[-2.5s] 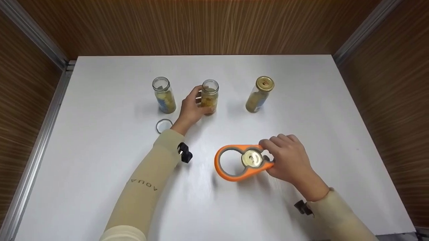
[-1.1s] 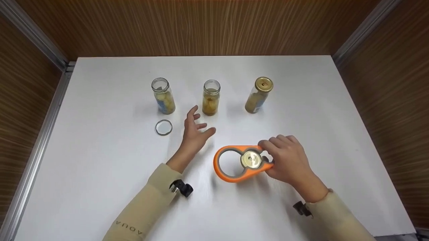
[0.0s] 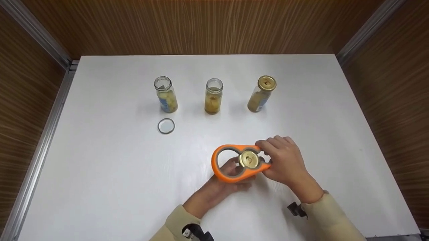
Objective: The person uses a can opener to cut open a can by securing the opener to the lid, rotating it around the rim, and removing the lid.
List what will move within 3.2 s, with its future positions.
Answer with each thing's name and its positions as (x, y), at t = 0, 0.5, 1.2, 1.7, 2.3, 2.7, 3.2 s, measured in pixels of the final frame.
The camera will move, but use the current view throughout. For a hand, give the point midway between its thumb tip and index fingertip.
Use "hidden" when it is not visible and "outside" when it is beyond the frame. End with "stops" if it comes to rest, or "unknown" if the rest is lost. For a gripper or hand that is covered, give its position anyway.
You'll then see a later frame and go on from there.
orange and gray jar opener: (239, 162) (237, 165) (232, 168) (235, 168) (242, 166) stops
gold jar lid marked 2: (249, 159) (246, 162) (241, 165) (233, 166) (215, 147) (212, 140) (210, 130)
left hand: (257, 156) (249, 152) (247, 156) (248, 159) (226, 145) (223, 138) (219, 128)
right hand: (261, 151) (258, 154) (253, 156) (257, 155) (264, 155) (262, 157) (262, 159)

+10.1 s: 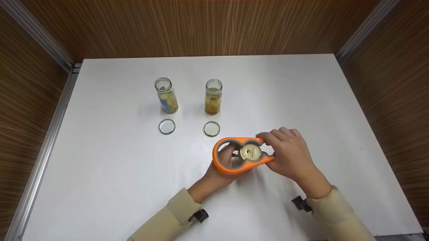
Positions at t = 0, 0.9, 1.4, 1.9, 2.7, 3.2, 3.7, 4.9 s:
orange and gray jar opener: (241, 155) (242, 157) (243, 161) (243, 163) (247, 167) (247, 169) (249, 168) (265, 166)
glass jar with blue label: (241, 157) (243, 159) (245, 161) (244, 161) (246, 163) (247, 164) (247, 164) (250, 157)
gold jar lid marked 3: (251, 153) (251, 153) (252, 154) (252, 154) (253, 155) (253, 157) (255, 155) (273, 159)
left hand: (261, 150) (265, 155) (264, 155) (262, 155) (266, 156) (265, 160) (266, 158) (265, 156)
right hand: (264, 143) (269, 142) (267, 140) (265, 137) (257, 135) (257, 136) (258, 135) (280, 140)

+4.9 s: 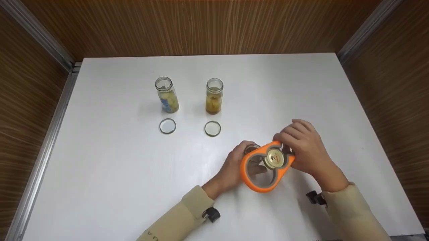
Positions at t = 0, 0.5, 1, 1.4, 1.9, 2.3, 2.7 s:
glass jar with blue label: (251, 157) (252, 153) (253, 152) (253, 148) (253, 141) (254, 135) (255, 129)
left hand: (266, 156) (266, 152) (259, 151) (258, 147) (258, 141) (259, 132) (259, 127)
right hand: (281, 140) (290, 142) (293, 143) (295, 144) (292, 145) stops

